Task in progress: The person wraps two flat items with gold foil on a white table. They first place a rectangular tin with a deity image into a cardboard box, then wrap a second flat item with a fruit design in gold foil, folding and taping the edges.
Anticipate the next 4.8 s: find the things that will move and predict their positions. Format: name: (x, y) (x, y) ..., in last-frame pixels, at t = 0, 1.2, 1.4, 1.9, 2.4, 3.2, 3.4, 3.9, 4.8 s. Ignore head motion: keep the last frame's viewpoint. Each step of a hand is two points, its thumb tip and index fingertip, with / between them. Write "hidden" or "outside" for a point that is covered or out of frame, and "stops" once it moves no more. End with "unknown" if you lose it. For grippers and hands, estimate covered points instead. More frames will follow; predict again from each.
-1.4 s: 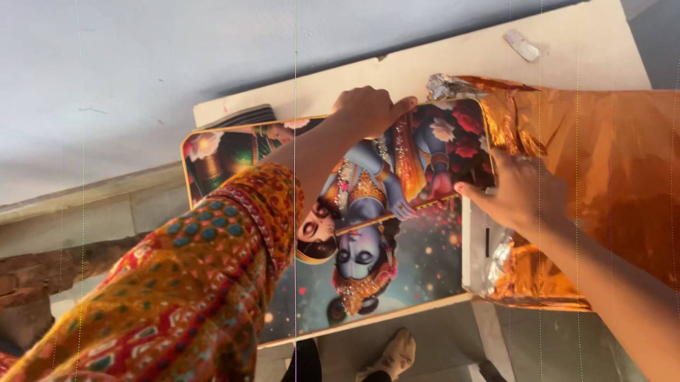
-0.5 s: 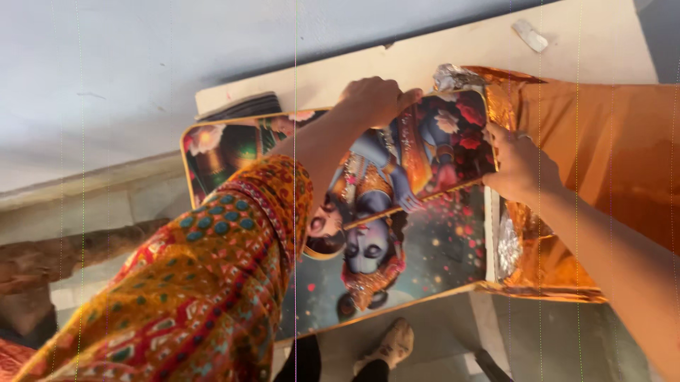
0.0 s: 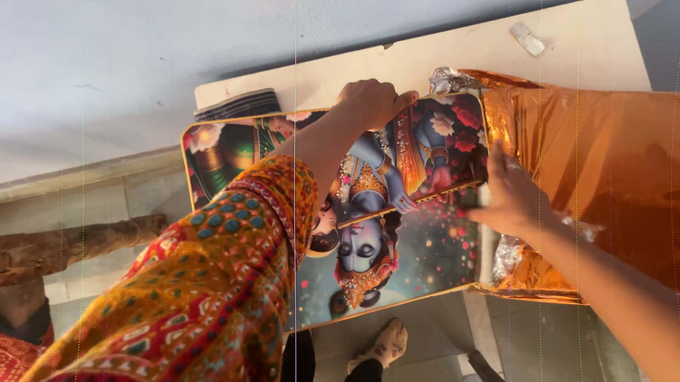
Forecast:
gold-edged deity picture: (345, 212) (319, 224) (313, 213) (300, 215) (305, 211) (322, 197) (313, 199) (314, 195) (389, 214)
yellow cardboard box in gold foil: (590, 196) (580, 176) (582, 174) (578, 172) (555, 173) (581, 171) (588, 169) (589, 164) (604, 182)
left hand: (417, 96)/(382, 112) (401, 101)/(365, 112) (399, 95)/(365, 107) (386, 91)/(351, 104) (389, 88)/(354, 100) (407, 65)/(372, 74) (398, 68)/(365, 78) (391, 48)/(357, 69) (449, 97)/(430, 100)
right hand: (464, 217)/(498, 140) (529, 188)/(560, 174) (525, 185)/(551, 169) (491, 188)/(514, 159) (462, 191)/(482, 140) (505, 171)/(509, 156) (508, 166)/(510, 154) (512, 166)/(515, 143) (501, 184)/(502, 163)

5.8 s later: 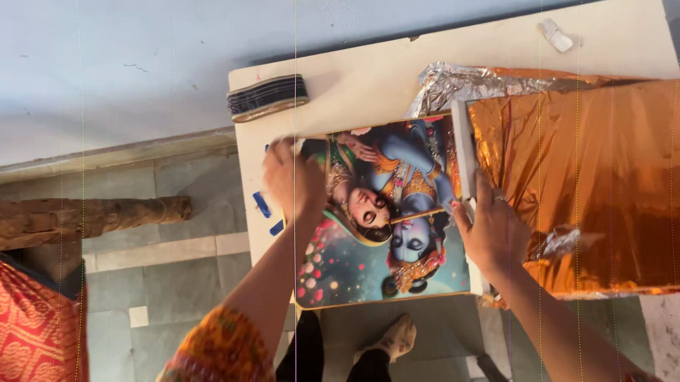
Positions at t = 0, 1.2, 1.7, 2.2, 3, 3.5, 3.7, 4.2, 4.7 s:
gold-edged deity picture: (398, 212) (451, 129) (472, 36) (398, 77) (351, 150) (354, 143) (391, 121) outside outside
yellow cardboard box in gold foil: (579, 191) (614, 165) (622, 99) (587, 116) (524, 138) (569, 126) (592, 132) (532, 80) (562, 68)
left hand: (313, 154)/(295, 141) outside outside outside (269, 79)/(263, 103) (258, 35)/(272, 62) outside/(293, 27) outside outside
right hand: (460, 201)/(482, 166) (547, 151)/(558, 111) (549, 74)/(576, 47) (537, 79)/(543, 102) (492, 191)/(509, 196) (498, 198)/(488, 205) (535, 196)/(517, 203) (534, 158)/(524, 156) (573, 136)/(563, 126)

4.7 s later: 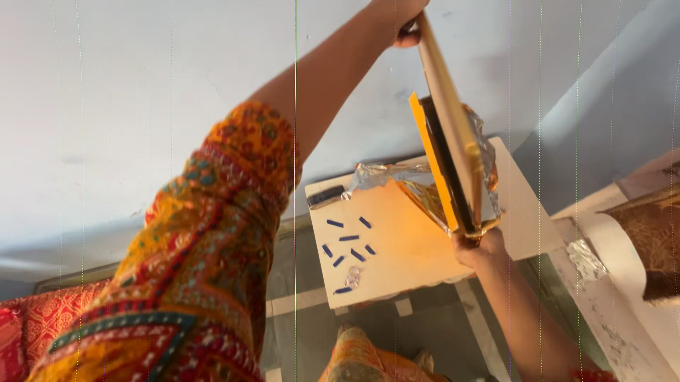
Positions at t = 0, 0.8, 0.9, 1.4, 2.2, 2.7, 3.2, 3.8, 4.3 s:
gold-edged deity picture: (449, 117) (447, 169) (451, 164) hidden hidden hidden hidden hidden hidden
yellow cardboard box in gold foil: (455, 175) (438, 178) (440, 175) (437, 179) (428, 168) (438, 188) (428, 184) (434, 181) (441, 174)
left hand: outside/(419, 11) (413, 116)/(381, 117) (413, 115)/(384, 116) (412, 140)/(408, 125) (417, 151)/(427, 110) (422, 170)/(413, 151) (407, 175)/(395, 152) (394, 147)/(385, 119) (384, 135)/(382, 133)
right hand: (479, 213)/(470, 207) (507, 204)/(491, 203) (507, 191)/(488, 187) (509, 185)/(495, 193) (481, 203)/(516, 184) (507, 181)/(515, 155) (489, 162)/(485, 136) (494, 151)/(488, 133) (496, 131)/(497, 121)

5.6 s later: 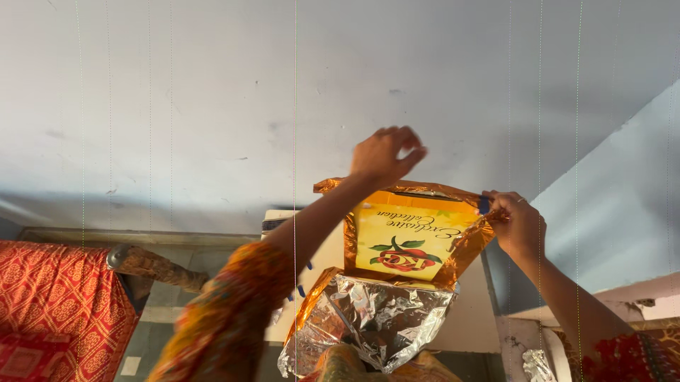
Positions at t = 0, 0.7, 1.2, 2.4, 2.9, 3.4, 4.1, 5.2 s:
yellow cardboard box in gold foil: (409, 239) (420, 235) (421, 236) (423, 239) (421, 236) (417, 237) (423, 236) (423, 236)
left hand: (424, 153)/(414, 148) (443, 216)/(442, 179) (446, 215)/(443, 179) (448, 211)/(434, 185) (449, 210)/(436, 183) (445, 192)/(434, 185) (453, 196)/(440, 173) (452, 196)/(444, 181)
right hand: (494, 217)/(494, 211) (503, 218)/(508, 198) (493, 210)/(491, 189) (560, 187)/(585, 154) (507, 189)/(509, 170) (485, 221)/(481, 183) (490, 196)/(484, 182) (492, 194)/(487, 186)

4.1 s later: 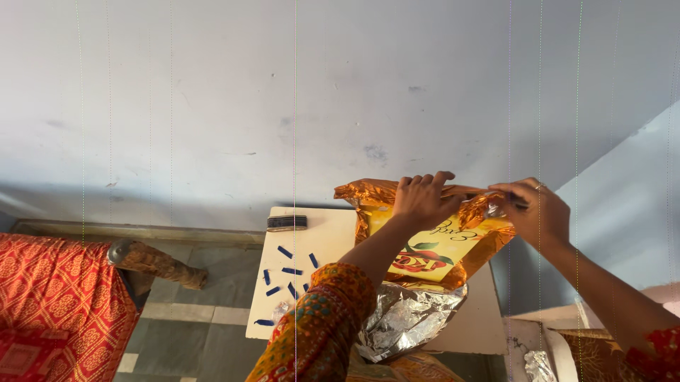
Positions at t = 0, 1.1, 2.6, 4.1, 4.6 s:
left hand: (459, 200)/(446, 177) (458, 200)/(450, 185) (453, 199)/(458, 192) (471, 220)/(458, 188) (469, 221)/(456, 200)

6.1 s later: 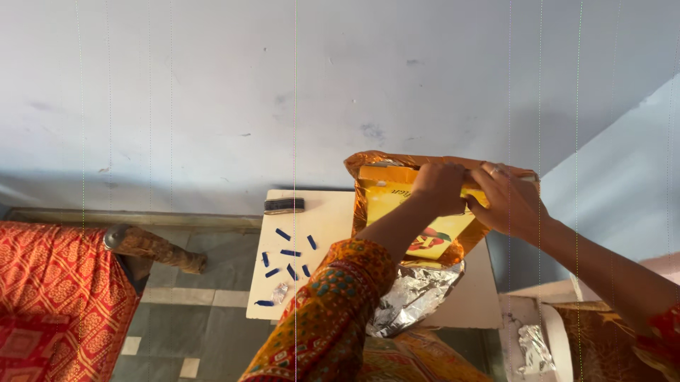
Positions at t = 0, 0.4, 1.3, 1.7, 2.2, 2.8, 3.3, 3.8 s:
left hand: (465, 204)/(457, 180) (463, 205)/(465, 177) (398, 172)/(390, 162) (388, 169)/(388, 162) (408, 187)/(390, 170) (410, 188)/(392, 166) (403, 186)/(392, 164) (357, 170)/(350, 146)
right hand: (470, 203)/(474, 176) (473, 201)/(483, 176) (421, 198)/(428, 170) (413, 188)/(420, 165) (409, 190)/(409, 167) (408, 188)/(404, 160) (406, 187)/(404, 161) (401, 182)/(401, 157)

